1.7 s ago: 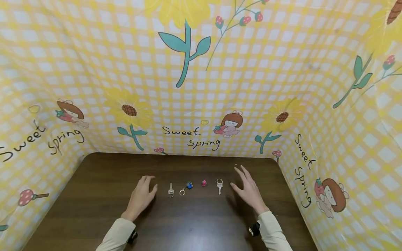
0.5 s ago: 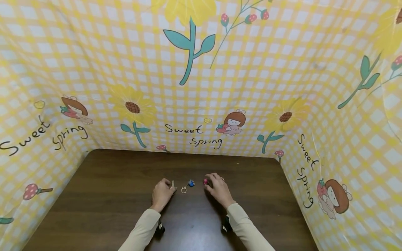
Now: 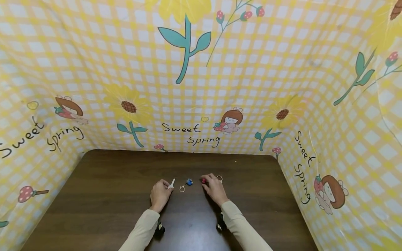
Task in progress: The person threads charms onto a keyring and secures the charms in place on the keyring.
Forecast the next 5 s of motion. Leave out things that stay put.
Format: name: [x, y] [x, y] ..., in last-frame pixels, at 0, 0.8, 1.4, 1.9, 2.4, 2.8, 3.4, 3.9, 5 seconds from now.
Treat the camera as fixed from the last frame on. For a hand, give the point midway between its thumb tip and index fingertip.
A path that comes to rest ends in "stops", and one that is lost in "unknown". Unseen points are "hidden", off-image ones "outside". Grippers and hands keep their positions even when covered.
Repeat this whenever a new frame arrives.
silver key with ring: [171, 185] [169, 186] [168, 185] [167, 185] [173, 180] [178, 171] [185, 170] [186, 171] [191, 172]
pink charm: [204, 181] [204, 179] [208, 183] [207, 179] [202, 177] [201, 177] [200, 177] [197, 177] [194, 179]
left hand: [165, 186] [164, 185] [163, 182] [162, 179] [168, 174] [173, 169] [178, 168] [180, 168] [184, 171]
right hand: [195, 180] [197, 177] [199, 176] [201, 170] [199, 168] [198, 166] [195, 165] [192, 165] [189, 166]

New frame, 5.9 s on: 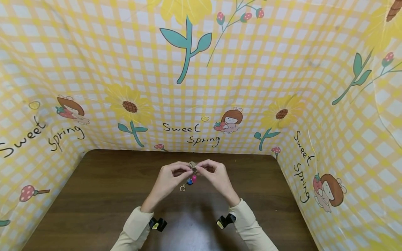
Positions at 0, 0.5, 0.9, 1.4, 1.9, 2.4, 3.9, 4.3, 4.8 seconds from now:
silver key with ring: [192, 167] [191, 169] [190, 172] [190, 172] [191, 173] [193, 173] [194, 173] [193, 175] [193, 177]

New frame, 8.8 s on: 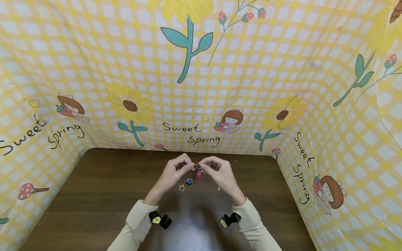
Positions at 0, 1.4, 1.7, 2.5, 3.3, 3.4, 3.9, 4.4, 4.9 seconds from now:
silver key with ring: [195, 174] [220, 177] [230, 181] [244, 195] [251, 200] stops
pink charm: [199, 175] [219, 178] [228, 183] [242, 194] [248, 193] stops
left hand: [187, 166] [181, 171] [174, 173] [170, 176] [169, 179] [168, 180] [169, 183] [173, 185] [175, 188]
right hand: [193, 164] [215, 170] [225, 173] [241, 185] [258, 194] [261, 194] [254, 185] [232, 175] [216, 173]

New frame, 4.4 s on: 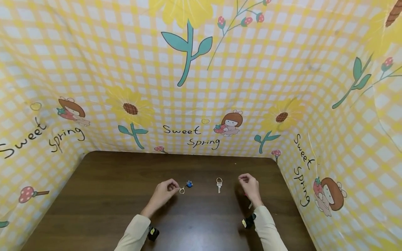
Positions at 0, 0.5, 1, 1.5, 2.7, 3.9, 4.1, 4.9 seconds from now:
blue charm with gold ring: [189, 185] [189, 185] [189, 185] [189, 184] [180, 186] [195, 177] [198, 179] [197, 180]
silver key with ring: [219, 185] [219, 185] [219, 185] [220, 185] [217, 173] [206, 173] [204, 174] [201, 175]
left hand: [173, 188] [175, 190] [177, 190] [177, 191] [173, 178] [186, 168] [188, 168] [190, 171]
right hand: [232, 177] [217, 175] [213, 176] [213, 178] [211, 169] [202, 168] [201, 169] [196, 173]

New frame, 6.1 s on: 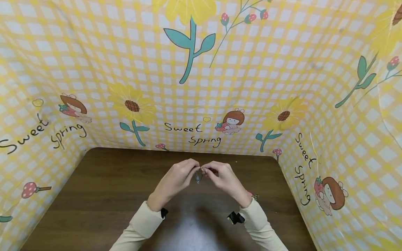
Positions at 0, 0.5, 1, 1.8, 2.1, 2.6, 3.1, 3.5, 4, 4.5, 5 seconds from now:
blue charm with gold ring: [198, 177] [197, 178] [200, 179] [203, 182] [208, 180] [202, 178] [200, 178] [202, 176] [205, 177] [202, 178] [206, 177]

